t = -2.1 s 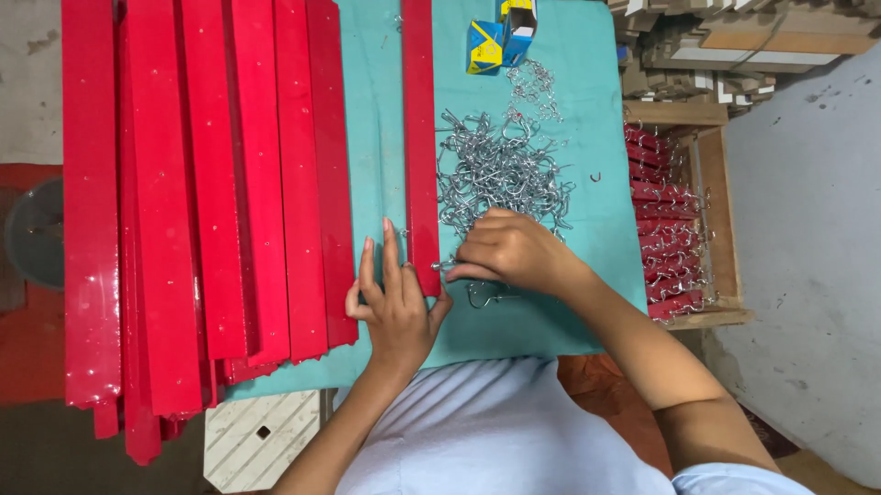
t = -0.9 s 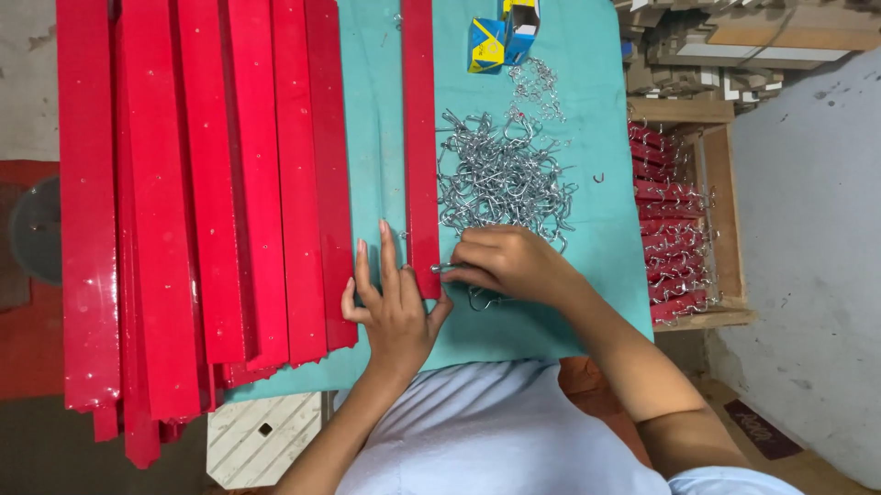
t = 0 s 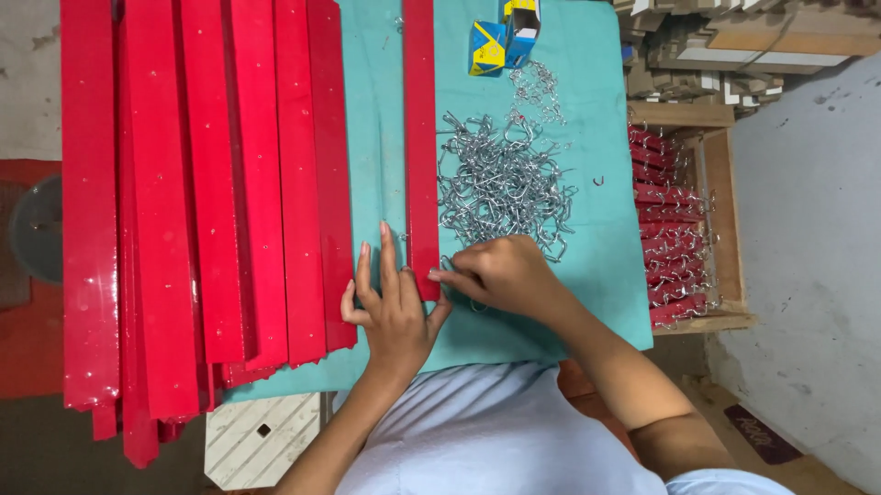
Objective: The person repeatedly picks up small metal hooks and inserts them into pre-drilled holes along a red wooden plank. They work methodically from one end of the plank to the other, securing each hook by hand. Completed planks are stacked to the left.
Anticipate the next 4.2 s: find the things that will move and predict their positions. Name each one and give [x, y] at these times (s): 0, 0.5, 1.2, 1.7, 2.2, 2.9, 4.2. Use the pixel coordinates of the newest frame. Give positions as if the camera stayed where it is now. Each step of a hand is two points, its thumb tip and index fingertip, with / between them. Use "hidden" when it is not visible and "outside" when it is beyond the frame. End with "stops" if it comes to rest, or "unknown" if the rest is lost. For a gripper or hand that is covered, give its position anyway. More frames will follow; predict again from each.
right hand: [437, 275]/[479, 283] [438, 272]/[473, 283] [437, 260]/[474, 275] [436, 273]/[472, 288] [434, 268]/[472, 277] [444, 293]/[460, 274] [444, 287]/[446, 271]

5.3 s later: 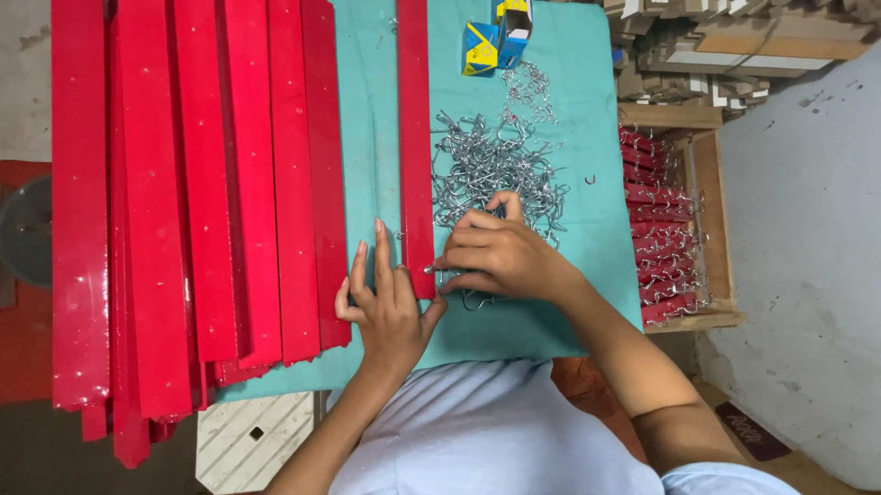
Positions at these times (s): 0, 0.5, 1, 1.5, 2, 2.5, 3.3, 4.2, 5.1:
small metal screw hook: hidden hidden hidden hidden [477, 299] [480, 230] [427, 193] [408, 185] [424, 194]
left hand: [429, 285]/[407, 274] [428, 284]/[406, 275] [429, 282]/[406, 275] [430, 283]/[407, 277] [428, 285]/[400, 281] [437, 271]/[389, 239] [433, 270]/[395, 226] [425, 273]/[395, 231] [428, 280]/[398, 232]
right hand: [435, 284]/[448, 266] [434, 274]/[442, 266] [445, 284]/[432, 260] [426, 280]/[439, 254] [482, 308]/[485, 303] [485, 231]/[481, 218] [443, 193]/[435, 190] [419, 192]/[423, 192] [429, 191]/[431, 187]

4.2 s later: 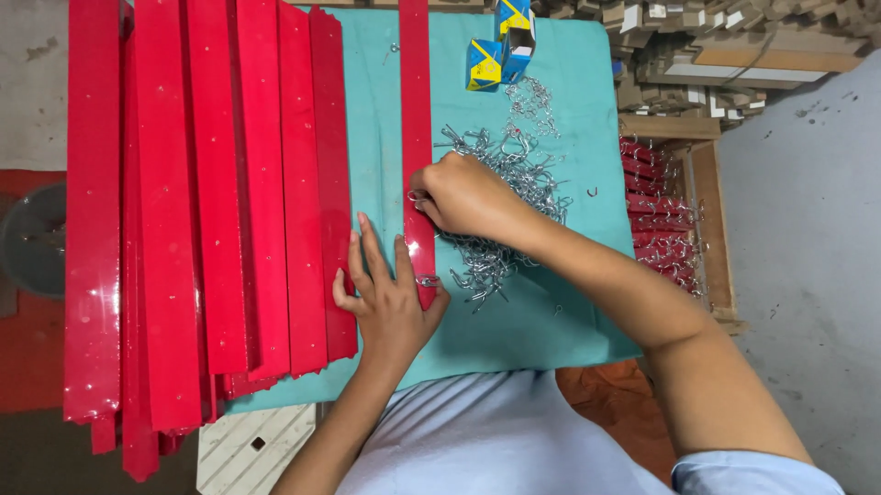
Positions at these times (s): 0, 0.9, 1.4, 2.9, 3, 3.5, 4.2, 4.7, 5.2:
small metal screw hook: [414, 198] [430, 207] [433, 220] stops
left hand: [431, 285]/[402, 244] [433, 292]/[404, 245] [433, 298]/[414, 250] [422, 297]/[413, 250] [422, 296]/[412, 250] [415, 299]/[409, 251] [423, 298]/[411, 247] [422, 293]/[419, 252] [415, 282]/[418, 249]
right hand: [425, 205]/[429, 205] [435, 204]/[437, 200] [442, 226]/[441, 225] [438, 227]/[444, 220] [435, 231]/[430, 206] [449, 214]/[438, 212] [443, 227]/[437, 202] [447, 224]/[446, 224] [442, 216]/[444, 220]

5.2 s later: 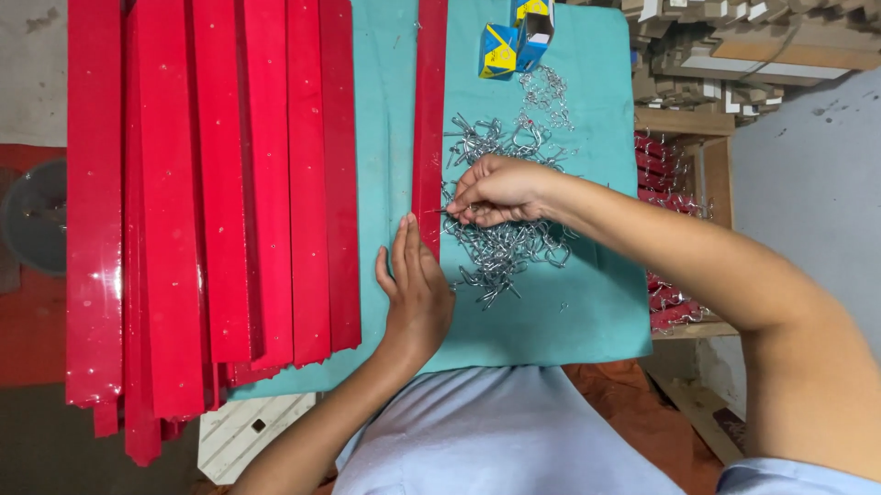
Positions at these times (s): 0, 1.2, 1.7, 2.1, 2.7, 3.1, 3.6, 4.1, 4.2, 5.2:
right hand: [450, 208]/[452, 212] [439, 205]/[455, 223] [452, 212]/[458, 207] [441, 205]/[459, 231] [457, 206]/[463, 204] [448, 206]/[462, 219] [449, 210]/[460, 197] [440, 214]/[459, 225] [443, 208]/[461, 223] [444, 204]/[473, 226]

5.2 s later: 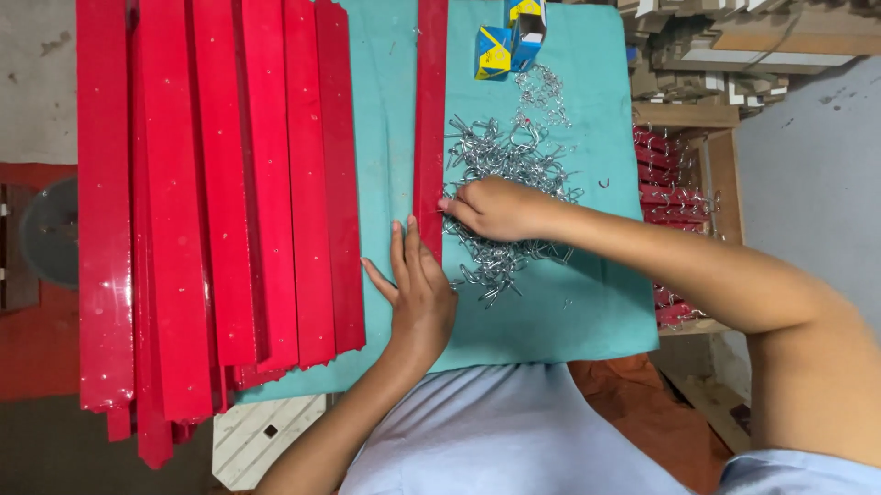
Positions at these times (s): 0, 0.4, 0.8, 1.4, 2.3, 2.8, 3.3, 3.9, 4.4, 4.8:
right hand: [442, 205]/[472, 227] [467, 204]/[462, 203] [448, 205]/[468, 229] [457, 201]/[481, 213] [457, 202]/[486, 206] [456, 210]/[479, 216] [451, 204]/[466, 202] [449, 212]/[462, 207] [460, 228]/[454, 203] [451, 212]/[478, 210]

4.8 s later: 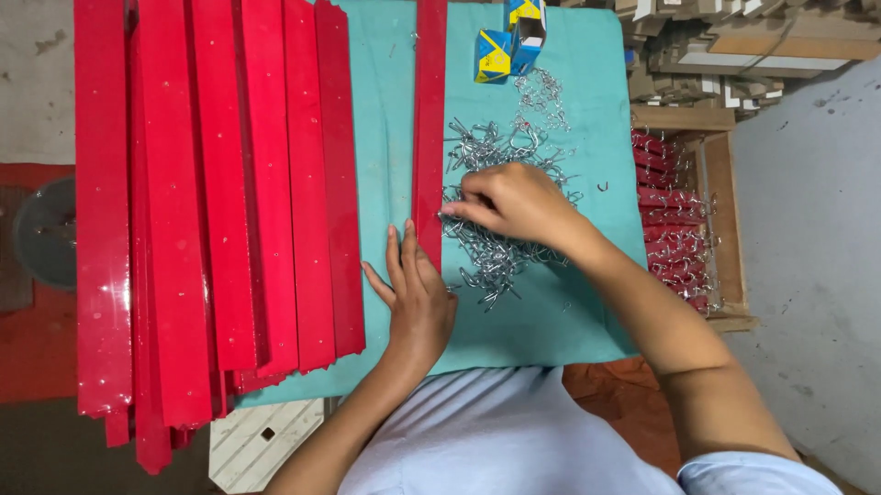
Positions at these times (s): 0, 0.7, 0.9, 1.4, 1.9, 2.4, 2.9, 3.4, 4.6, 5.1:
right hand: [451, 215]/[478, 213] [451, 206]/[478, 224] [467, 246]/[464, 200] [447, 204]/[477, 214] [445, 207]/[472, 216] [451, 219]/[456, 212] [459, 222]/[458, 196] [439, 207]/[470, 222] [447, 215]/[467, 215] [454, 225]/[455, 210]

